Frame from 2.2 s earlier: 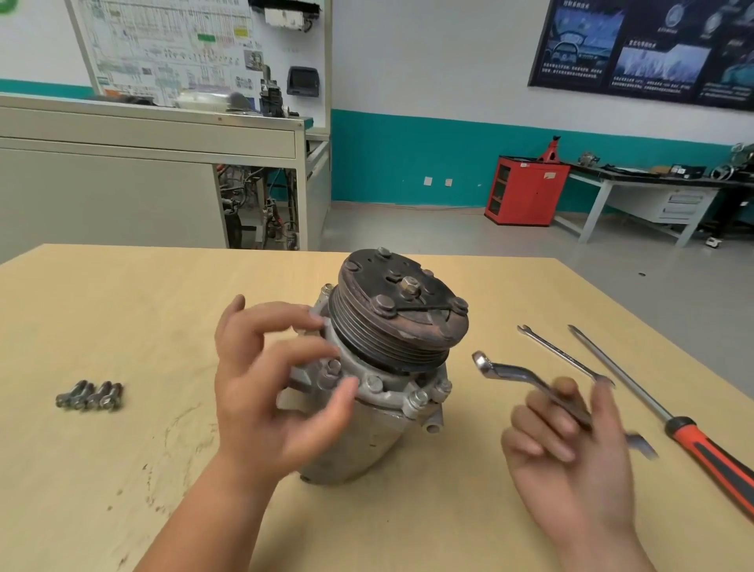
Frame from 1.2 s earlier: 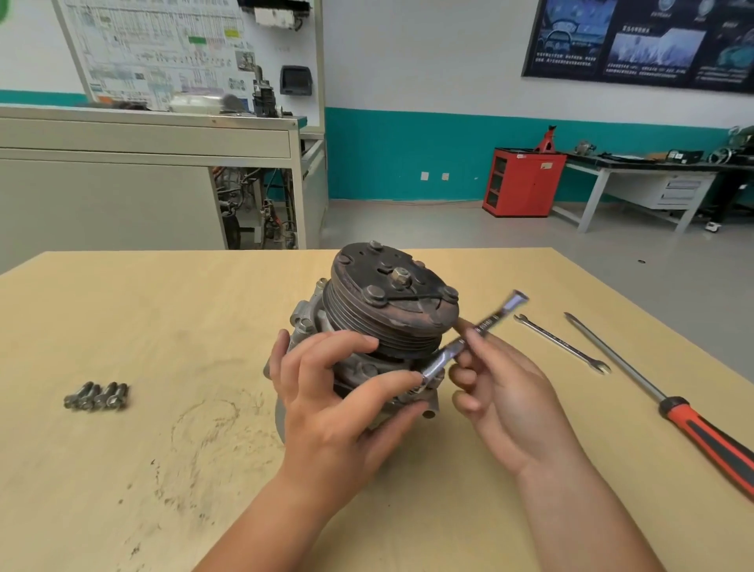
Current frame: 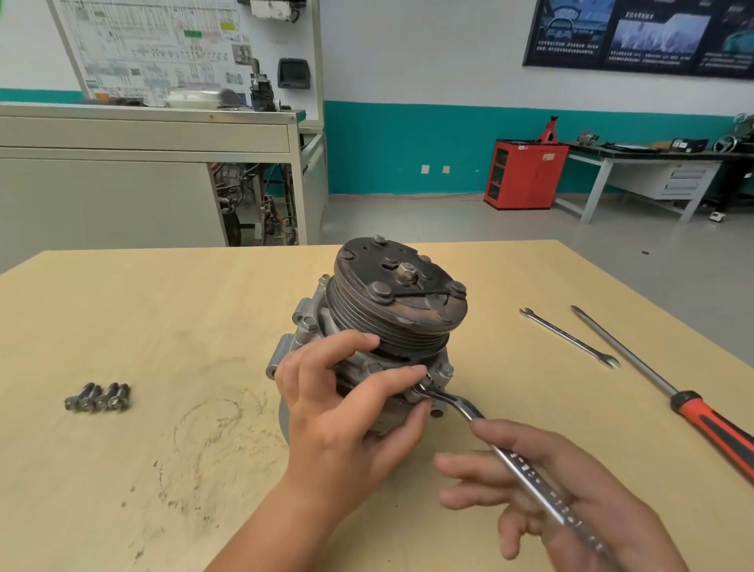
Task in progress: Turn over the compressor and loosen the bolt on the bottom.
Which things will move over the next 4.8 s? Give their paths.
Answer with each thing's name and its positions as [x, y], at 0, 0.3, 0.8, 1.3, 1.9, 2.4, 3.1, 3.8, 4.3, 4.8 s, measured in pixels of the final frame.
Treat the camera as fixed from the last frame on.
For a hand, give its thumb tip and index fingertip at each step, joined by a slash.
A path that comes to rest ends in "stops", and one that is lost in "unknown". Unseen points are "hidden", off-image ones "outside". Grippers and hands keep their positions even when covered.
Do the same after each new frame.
silver offset ring wrench: [536, 486] [461, 335] [603, 432] [548, 494] [473, 325] [613, 448] [562, 403] [588, 388] [582, 407] [571, 442]
left hand: [428, 383]/[420, 359] [429, 379]/[433, 369] [426, 390]/[412, 344] [429, 385]/[425, 343] [428, 386]/[426, 366] [429, 391]/[412, 361] [431, 389]/[422, 359] [428, 395]/[400, 336] [428, 393]/[404, 347] [428, 388]/[425, 355]
right hand: outside/[442, 471] [465, 322]/[458, 330] [571, 417]/[534, 381] outside/[486, 523] [461, 308]/[464, 325] [585, 426]/[545, 384] [555, 375]/[534, 397] [595, 381]/[530, 358] unknown

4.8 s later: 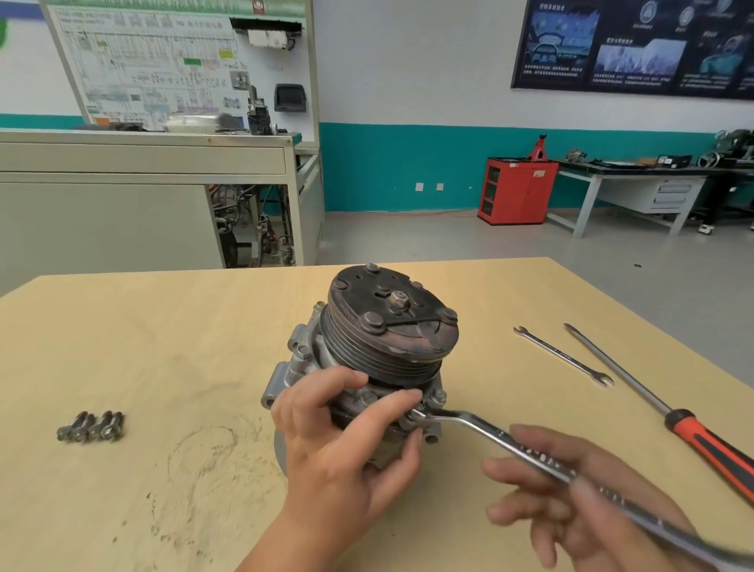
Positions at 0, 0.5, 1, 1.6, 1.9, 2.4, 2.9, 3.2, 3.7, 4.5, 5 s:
silver offset ring wrench: [558, 472] [493, 366] [594, 467] [537, 520] [491, 373] [609, 448] [557, 438] [553, 435] [506, 392] [535, 387] [480, 357]
left hand: [421, 413]/[418, 381] [419, 417]/[417, 374] [420, 418]/[400, 372] [420, 416]/[417, 382] [417, 416]/[416, 392] [421, 426]/[385, 385] [418, 426]/[382, 390] [419, 421]/[400, 382] [419, 418]/[416, 386] [421, 422]/[415, 390] [422, 417]/[421, 381]
right hand: [593, 499]/[490, 456] [501, 336]/[491, 330] [561, 440]/[519, 388] [529, 558]/[470, 467] [490, 362]/[464, 357] [656, 450]/[578, 428] [587, 451]/[513, 418] [586, 435]/[515, 416] [509, 387]/[475, 394] [534, 387]/[505, 384] [478, 339]/[473, 347]

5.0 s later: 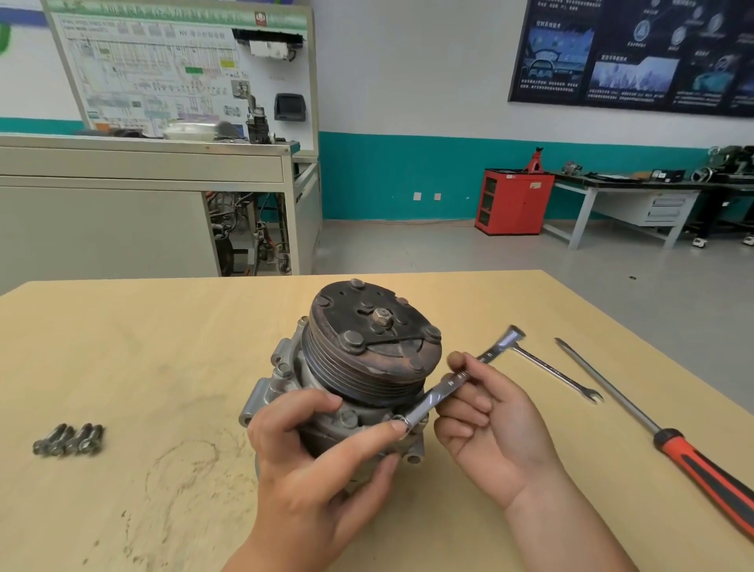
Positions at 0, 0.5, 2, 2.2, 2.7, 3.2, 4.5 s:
silver offset ring wrench: [463, 376] [571, 484] [533, 455] [530, 460] [456, 357] [490, 501] [472, 532]
metal compressor with dark pulley: [350, 389] [349, 391] [361, 370] stops
silver compressor housing bolt: [399, 428] [380, 434] [380, 434] [372, 415] [383, 401] [378, 406] [382, 401]
left hand: [402, 438]/[400, 402] [400, 445]/[377, 392] [393, 417]/[351, 368] [384, 417]/[360, 373] [378, 417]/[371, 385] [375, 420]/[358, 368] [376, 421]/[372, 374]
right hand: [462, 357]/[457, 365] [669, 560]/[526, 469] [506, 421]/[473, 418] [503, 427]/[467, 429] [459, 347]/[448, 358] [445, 520]/[433, 459] [407, 517]/[417, 558]

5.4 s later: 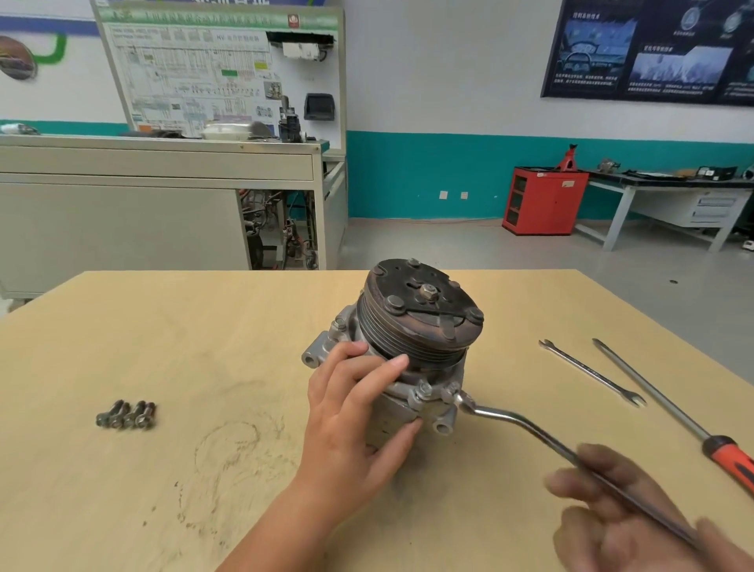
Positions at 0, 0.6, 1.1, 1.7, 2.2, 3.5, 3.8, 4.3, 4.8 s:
silver offset ring wrench: [613, 489] [508, 524] [533, 359] [535, 506] [583, 442] [565, 414] [536, 360] [552, 502] [552, 401]
left hand: [416, 410]/[398, 350] [415, 407]/[418, 362] [413, 410]/[418, 365] [415, 412]/[408, 362] [417, 409]/[415, 373] [414, 408]/[414, 372] [415, 407]/[413, 369] [415, 410]/[403, 363] [417, 407]/[425, 378]
right hand: [575, 443]/[513, 410] [450, 524]/[425, 492] [547, 324]/[504, 328] outside/[494, 435] [563, 393]/[511, 398] [581, 398]/[531, 398] [559, 333]/[545, 352] [549, 513]/[518, 447] [572, 372]/[520, 382]

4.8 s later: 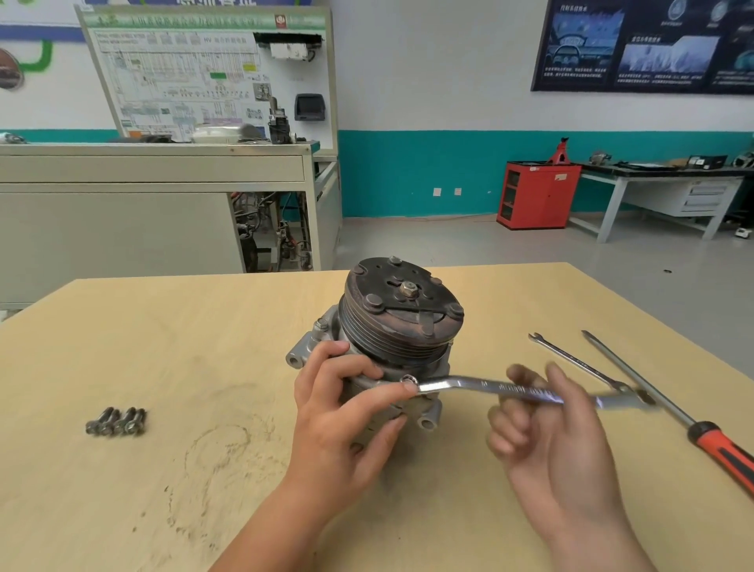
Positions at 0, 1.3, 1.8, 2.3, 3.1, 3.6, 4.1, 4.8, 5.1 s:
silver offset ring wrench: [530, 394] [526, 488] [485, 346] [542, 470] [489, 351] [522, 467] [538, 457] [552, 392] [539, 479]
left hand: [401, 405]/[407, 376] [397, 404]/[398, 356] [398, 405]/[405, 370] [400, 409]/[389, 363] [397, 407]/[401, 372] [399, 410]/[384, 353] [398, 405]/[398, 361] [398, 410]/[383, 348] [399, 409]/[391, 362]
right hand: [548, 365]/[500, 376] [658, 539]/[454, 430] [491, 318]/[471, 319] [508, 464]/[468, 415] [488, 336]/[467, 332] [516, 478]/[509, 445] [572, 477]/[494, 406] [548, 363]/[499, 353] [520, 433]/[499, 380]

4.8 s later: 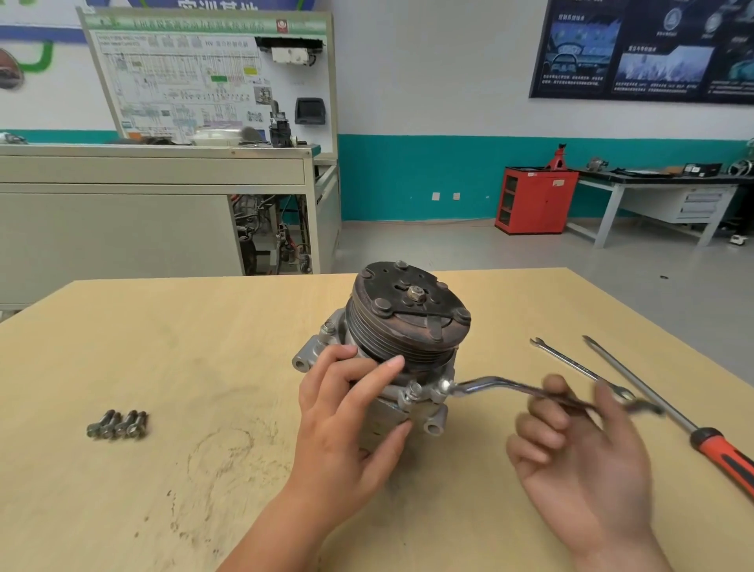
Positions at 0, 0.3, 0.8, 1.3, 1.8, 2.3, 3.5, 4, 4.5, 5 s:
silver offset ring wrench: [560, 397] [553, 485] [541, 485] [502, 367] [549, 472] [533, 497] [537, 496] [549, 473] [587, 398] [521, 495]
left hand: [405, 414]/[391, 352] [406, 413]/[398, 366] [407, 410]/[407, 365] [406, 411]/[407, 386] [405, 412]/[394, 362] [404, 411]/[405, 362] [407, 412]/[400, 357] [406, 412]/[403, 369] [403, 413]/[393, 351] [405, 412]/[401, 359]
right hand: [555, 368]/[507, 358] [532, 439]/[510, 385] [523, 517]/[447, 459] [520, 322]/[499, 350] [608, 499]/[500, 401] [507, 505]/[477, 445] [500, 487]/[512, 426] [555, 469]/[496, 410] [575, 357]/[526, 355] [502, 550]/[448, 435]

